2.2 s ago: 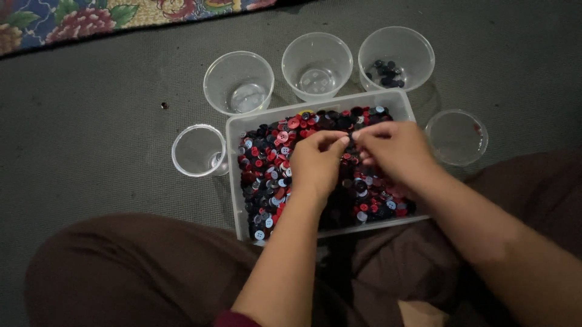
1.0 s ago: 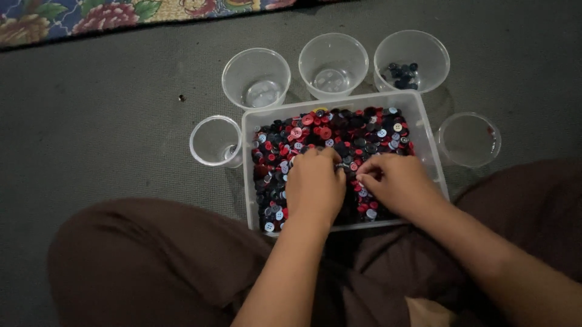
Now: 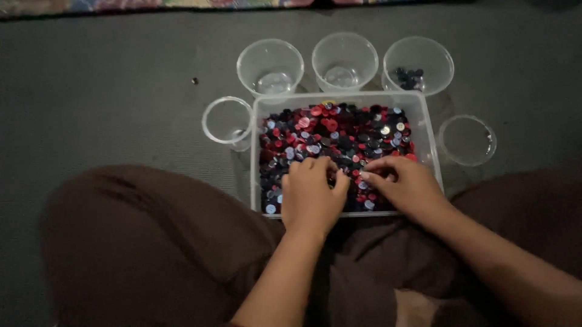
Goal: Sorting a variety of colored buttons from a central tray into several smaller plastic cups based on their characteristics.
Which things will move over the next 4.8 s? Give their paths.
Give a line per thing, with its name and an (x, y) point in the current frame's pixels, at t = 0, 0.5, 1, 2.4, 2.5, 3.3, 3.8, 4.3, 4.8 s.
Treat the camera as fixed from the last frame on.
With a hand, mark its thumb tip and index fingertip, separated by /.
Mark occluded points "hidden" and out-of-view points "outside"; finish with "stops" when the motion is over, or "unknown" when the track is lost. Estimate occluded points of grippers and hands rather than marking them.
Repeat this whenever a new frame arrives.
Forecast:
dark navy button: hidden hidden hidden hidden hidden (361, 139) (412, 87) hidden hidden
dark navy button: hidden hidden hidden hidden hidden hidden (362, 138) (411, 74) hidden
left hand: (339, 175)/(332, 176) (351, 165)/(342, 168) (359, 174)/(352, 177) (355, 164)/(351, 167) (350, 163)/(346, 165) (343, 149)/(338, 149) (357, 141)/(355, 137) (410, 82)/(402, 79) (349, 162)/(348, 159)
right hand: (369, 181)/(371, 172) (366, 177)/(370, 167) (375, 176)/(377, 168) (379, 175)/(375, 165) (378, 172)/(374, 163) (367, 140)/(366, 138) (419, 90)/(420, 82) (372, 176)/(365, 166) (371, 175)/(371, 166)

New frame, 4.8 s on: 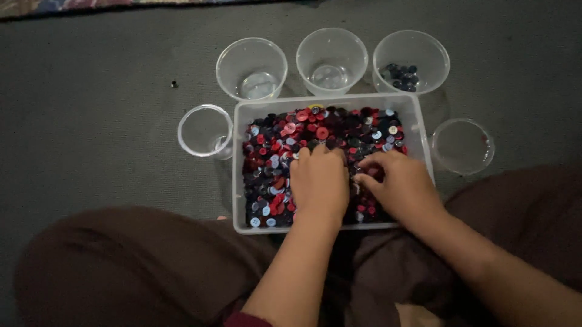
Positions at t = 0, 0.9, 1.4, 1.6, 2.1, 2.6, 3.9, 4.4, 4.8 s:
dark navy button: hidden hidden hidden hidden hidden hidden (368, 139) (368, 139) (398, 87)
left hand: (339, 167)/(337, 164) (334, 144)/(324, 141) (328, 165)/(328, 158) (332, 160)/(338, 155) (332, 153)/(332, 155) (332, 152)/(333, 154) (350, 154)/(349, 153) (352, 149)/(351, 141) (348, 161)/(345, 158)
right hand: (362, 182)/(363, 170) (370, 165)/(367, 155) (368, 162)/(364, 155) (354, 163)/(351, 152) (360, 163)/(358, 151) (364, 163)/(362, 153) (376, 145)/(373, 135) (375, 143)/(376, 135) (406, 93)/(406, 82)

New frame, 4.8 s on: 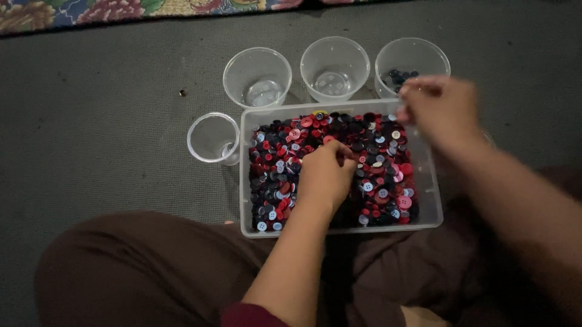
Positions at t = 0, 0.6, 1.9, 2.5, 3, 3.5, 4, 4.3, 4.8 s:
dark navy button: (356, 158) (370, 144) hidden hidden hidden hidden hidden hidden hidden
left hand: (352, 164)/(349, 162) (367, 151)/(360, 147) (367, 153)/(364, 148) (354, 178)/(346, 170) (340, 173)/(336, 178) (336, 169)/(335, 166) (326, 161)/(325, 157) (331, 163)/(331, 160) (328, 170)/(324, 165)
right hand: (409, 96)/(409, 86) (379, 148)/(375, 137) (374, 178)/(374, 164) (368, 188)/(366, 186) (378, 172)/(377, 160) (366, 187)/(362, 177) (369, 166)/(367, 159) (352, 176)/(351, 168) (357, 167)/(355, 159)

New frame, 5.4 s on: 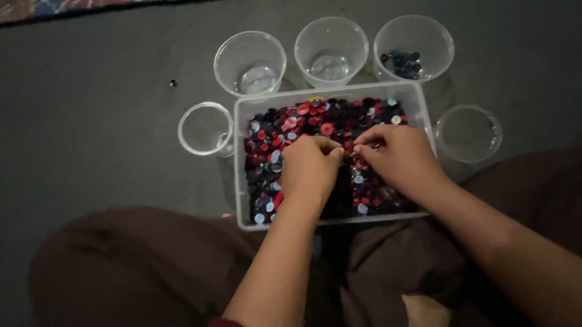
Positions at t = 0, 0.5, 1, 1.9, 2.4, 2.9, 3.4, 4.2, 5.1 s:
dark navy button: (355, 148) (406, 85) hidden hidden hidden hidden hidden hidden hidden
dark navy button: (343, 149) (374, 121) (411, 56) hidden hidden hidden hidden hidden hidden
left hand: (336, 154)/(338, 151) (365, 127)/(367, 126) (408, 61)/(399, 62) (328, 174)/(324, 172) (310, 156)/(309, 147) (346, 173)/(303, 157) (298, 155)/(275, 140) (340, 162)/(336, 157) (338, 160)/(339, 161)
right hand: (361, 157)/(360, 152) (415, 90)/(411, 84) (399, 152)/(403, 149) (369, 191)/(373, 185) (394, 165)/(385, 156) (349, 185)/(350, 179) (409, 147)/(405, 122) (367, 179)/(369, 168) (370, 171)/(369, 166)

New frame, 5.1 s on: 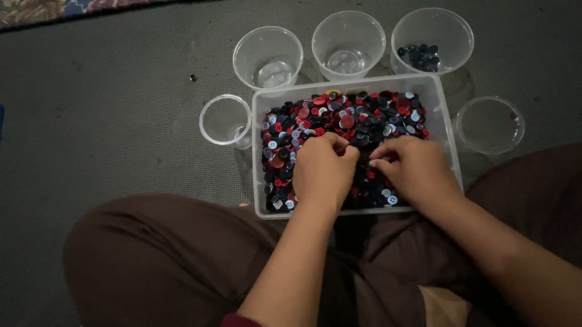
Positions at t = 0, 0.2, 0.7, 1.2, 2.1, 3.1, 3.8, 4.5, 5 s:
dark navy button: hidden (369, 150) (389, 130) (402, 89) hidden hidden hidden hidden hidden
dark navy button: hidden hidden (375, 129) (372, 125) (423, 49) hidden hidden hidden hidden
left hand: (347, 152)/(347, 154) (350, 154)/(347, 155) (370, 138)/(367, 132) (365, 132)/(364, 128) (422, 56)/(410, 58) (356, 137)/(350, 136) (353, 137)/(351, 141) (387, 112)/(386, 118) (391, 94)/(385, 93)
right hand: (378, 164)/(377, 159) (379, 155)/(378, 150) (396, 137)/(395, 131) (413, 89)/(405, 91) (404, 150)/(412, 153) (422, 73)/(424, 60) (382, 146)/(379, 136) (435, 66)/(431, 67) (396, 151)/(388, 140)

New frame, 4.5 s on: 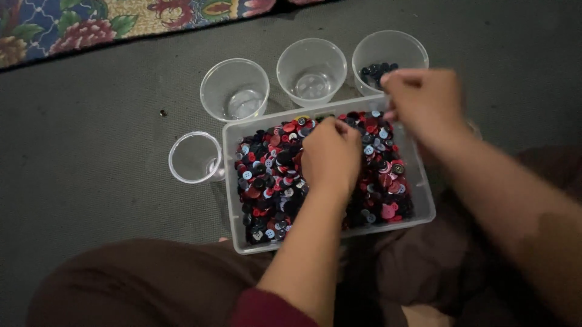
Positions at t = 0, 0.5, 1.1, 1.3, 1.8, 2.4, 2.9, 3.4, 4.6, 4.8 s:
left hand: (347, 133)/(349, 138) (348, 115)/(344, 113) (327, 171)/(326, 167) (330, 162)/(331, 163) (336, 152)/(335, 148) (333, 156)/(333, 153) (309, 166)/(310, 168) (294, 161)/(294, 162) (305, 156)/(304, 156) (345, 119)/(344, 121)
right hand: (386, 86)/(384, 86) (363, 168)/(353, 158) (349, 175)/(350, 168) (354, 164)/(355, 156) (354, 157)/(356, 151) (358, 156)/(353, 152) (347, 149)/(345, 138) (335, 160)/(336, 154) (335, 174)/(339, 168) (356, 175)/(354, 170)

